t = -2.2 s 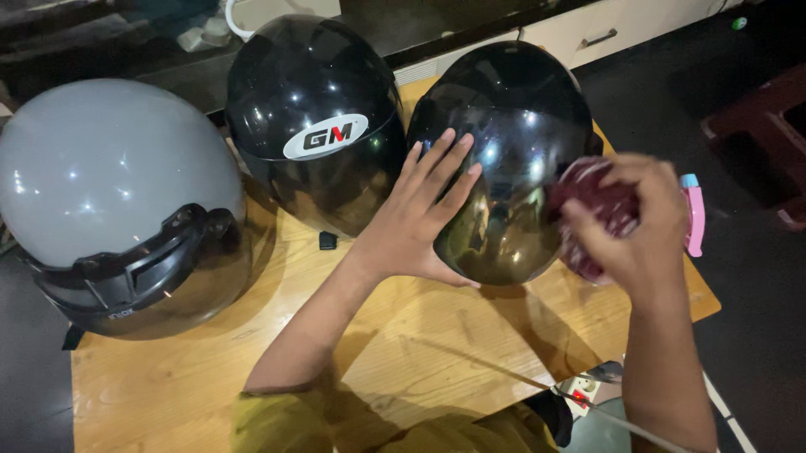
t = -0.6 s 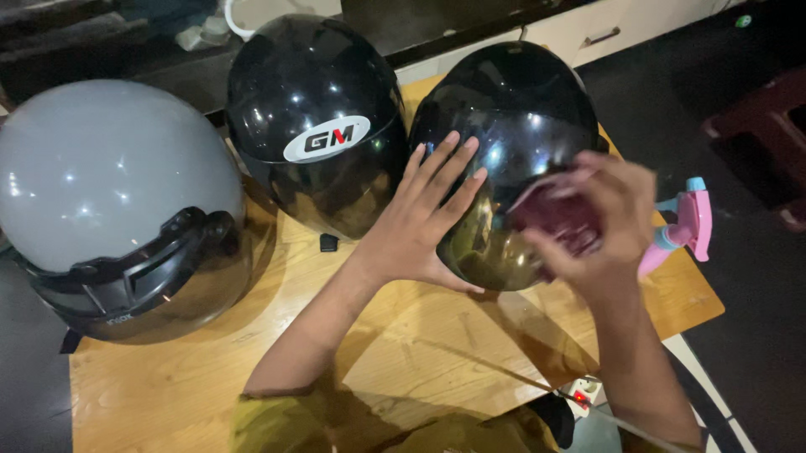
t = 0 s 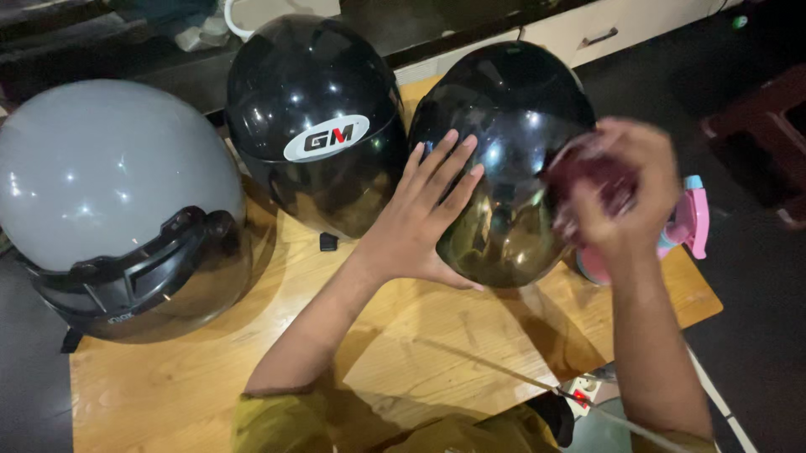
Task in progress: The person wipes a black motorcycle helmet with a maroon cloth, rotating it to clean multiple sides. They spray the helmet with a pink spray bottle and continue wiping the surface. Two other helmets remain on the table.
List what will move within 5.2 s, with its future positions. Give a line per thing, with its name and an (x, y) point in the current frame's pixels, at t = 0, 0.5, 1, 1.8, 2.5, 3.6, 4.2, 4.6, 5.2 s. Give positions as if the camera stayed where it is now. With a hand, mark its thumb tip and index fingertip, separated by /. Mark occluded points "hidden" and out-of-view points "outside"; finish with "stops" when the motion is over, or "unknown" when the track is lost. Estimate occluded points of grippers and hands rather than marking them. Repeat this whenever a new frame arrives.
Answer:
maroon cloth with white stripes: (592, 182) (595, 186) (607, 170) (518, 235) (587, 186) (579, 172) (509, 230) (561, 186) (539, 209)
left hand: (483, 291)/(483, 167) (484, 294)/(484, 168) (485, 291)/(486, 166) (482, 293)/(480, 160) (481, 295)/(476, 160) stops
right hand: (571, 183)/(598, 147) (580, 186)/(611, 149) (597, 165)/(627, 130) (511, 247)/(533, 207) (564, 192)/(597, 145) (558, 181)/(585, 133) (517, 242)/(535, 203) (535, 196)/(571, 153) (519, 226)/(552, 183)

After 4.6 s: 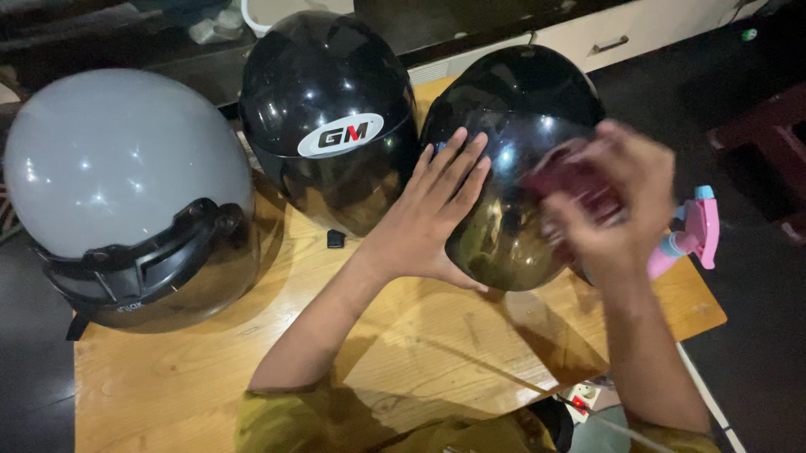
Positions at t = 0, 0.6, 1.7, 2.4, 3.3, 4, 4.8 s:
maroon cloth with white stripes: (574, 191) (551, 213) (590, 184) (555, 207) (582, 171) (543, 208) (543, 188)
left hand: (483, 290)/(488, 159) (486, 291)/(488, 160) (484, 293)/(498, 169) stops
right hand: (548, 201)/(586, 159) (531, 230)/(565, 188) (574, 187)/(601, 141) (546, 221)/(566, 180) (572, 190)/(603, 147) (530, 224)/(551, 182) (531, 202)/(555, 163)

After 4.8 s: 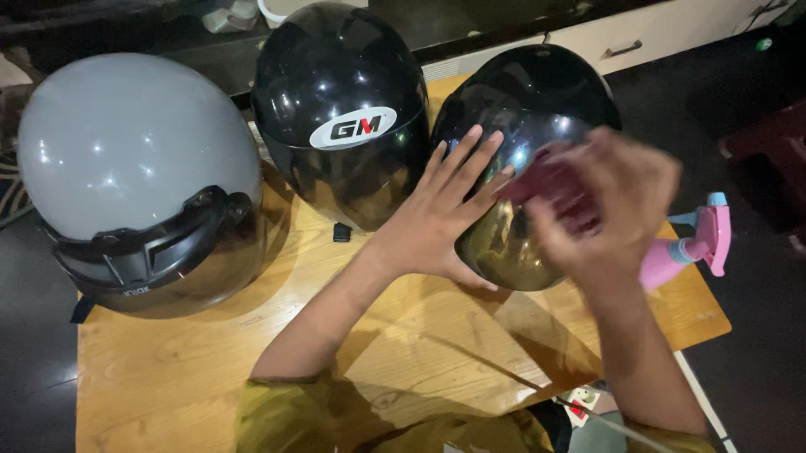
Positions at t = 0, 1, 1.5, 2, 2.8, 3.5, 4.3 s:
maroon cloth with white stripes: (555, 189) (549, 193) (525, 195) (533, 200) (553, 179) (583, 171) (498, 187)
left hand: (492, 292)/(515, 168) (493, 294)/(515, 167) (498, 293)/(491, 148) (500, 291)/(494, 149) (498, 295)/(499, 156) (496, 292)/(486, 151) (499, 284)/(475, 161)
right hand: (542, 203)/(570, 164) (537, 214)/(566, 173) (514, 213)/(541, 171) (527, 223)/(551, 176) (541, 199)/(572, 152) (566, 185)/(596, 136) (494, 209)/(509, 158)

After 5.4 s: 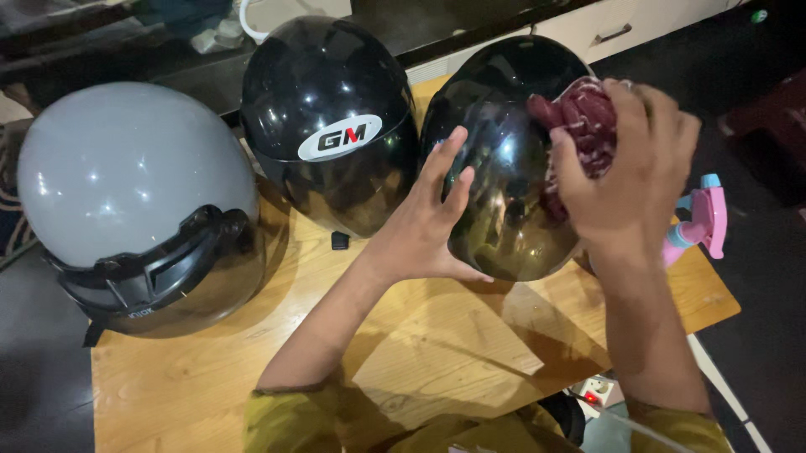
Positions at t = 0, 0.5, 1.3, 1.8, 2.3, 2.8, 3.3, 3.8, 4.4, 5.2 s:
black GM Evolution helmet: (511, 156) (514, 154) (523, 162) (522, 159) (521, 158) (529, 161) (521, 161) stops
maroon cloth with white stripes: (579, 136) (575, 133) (472, 176) (485, 174) (508, 197) (584, 188) (569, 177) (571, 194) (600, 183) (587, 190)
left hand: (493, 282)/(476, 169) (488, 286)/(472, 156) (468, 180)/(466, 147) (494, 210)/(465, 160) (491, 222)/(475, 178) (565, 306)/(550, 179) (509, 292)/(520, 203) (511, 291)/(510, 192) (507, 308)/(518, 199) (509, 307)/(493, 186)
right hand: (557, 151)/(594, 101) (553, 159)/(582, 111) (604, 167)/(600, 106) (557, 164)/(581, 114) (566, 164)/(580, 117) (525, 252)/(594, 178) (544, 217)/(573, 209) (563, 241)/(585, 204) (561, 205)/(602, 173) (565, 207)/(595, 189)

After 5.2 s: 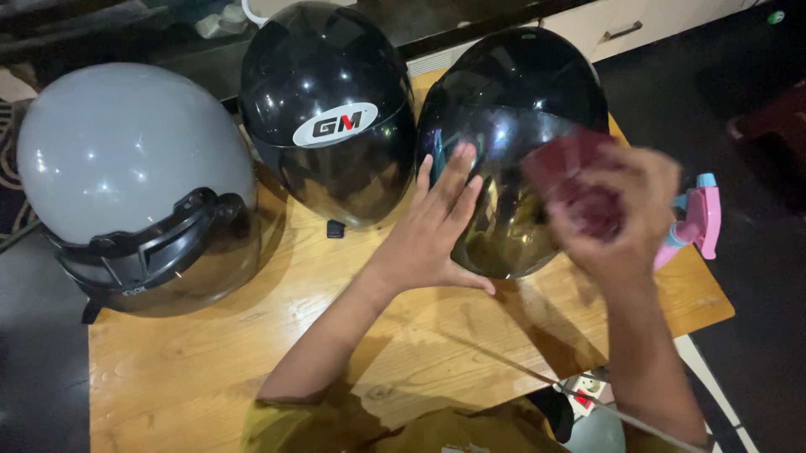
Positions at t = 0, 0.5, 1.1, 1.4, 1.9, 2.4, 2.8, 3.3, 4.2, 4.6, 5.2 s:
black GM Evolution helmet: (513, 151) (516, 157) (518, 150) (516, 149) (520, 151) (538, 161) (538, 161) (537, 163) (548, 185) (549, 185) (551, 220)
maroon cloth with white stripes: (577, 184) (536, 192) (453, 169) (453, 173) (453, 177) (481, 206) (499, 226) (462, 208) (437, 186) (434, 186) (459, 191)
left hand: (495, 298)/(481, 176) (547, 260)/(557, 198) (463, 206)/(436, 144) (460, 206)/(445, 150) (464, 213)/(441, 165) (488, 232)/(463, 183) (508, 256)/(496, 210) (479, 244)/(451, 196) (443, 215)/(432, 162) (441, 215)/(435, 174) (475, 224)/(462, 167)
right hand: (555, 200)/(584, 182) (597, 265)/(569, 166) (497, 245)/(549, 199) (498, 253)/(545, 211) (536, 239)/(614, 171) (600, 219)/(647, 172) (587, 236)/(644, 179) (570, 242)/(637, 193) (624, 261)/(656, 199) (593, 279)/(658, 203) (693, 267)/(662, 186)

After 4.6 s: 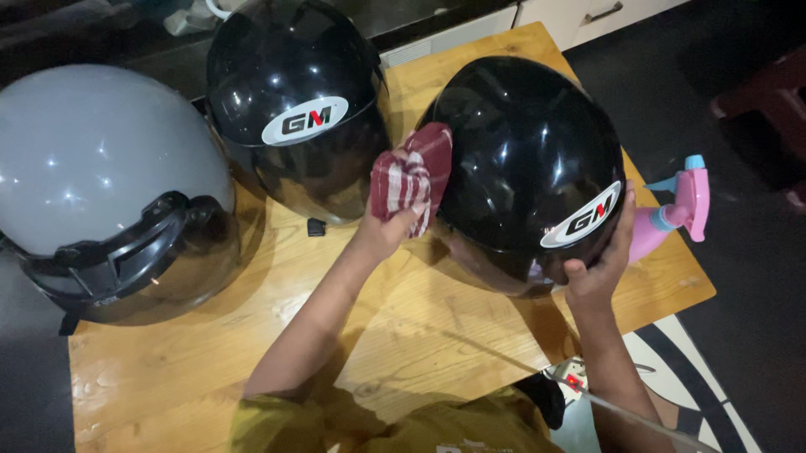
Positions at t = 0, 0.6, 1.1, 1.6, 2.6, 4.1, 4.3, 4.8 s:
black GM Evolution helmet: (524, 174) (526, 209) (519, 191) (505, 190) (494, 174) (491, 169) stops
maroon cloth with white stripes: (411, 179) (424, 184) (458, 146) (449, 145) (455, 93) (528, 162) (463, 99) (438, 91)
left hand: (419, 208)/(412, 167) (442, 217)/(426, 159) (473, 198)/(421, 115) (467, 191)/(416, 133) (477, 140)/(490, 48) (502, 224)/(511, 177) (462, 148)/(462, 115) (450, 109)/(435, 28)
right hand: (569, 266)/(633, 187) (663, 251)/(635, 170) (635, 145)/(592, 155) (519, 220)/(576, 110) (527, 219)/(545, 88) (534, 203)/(534, 80) (524, 214)/(534, 81) (520, 213)/(537, 79)

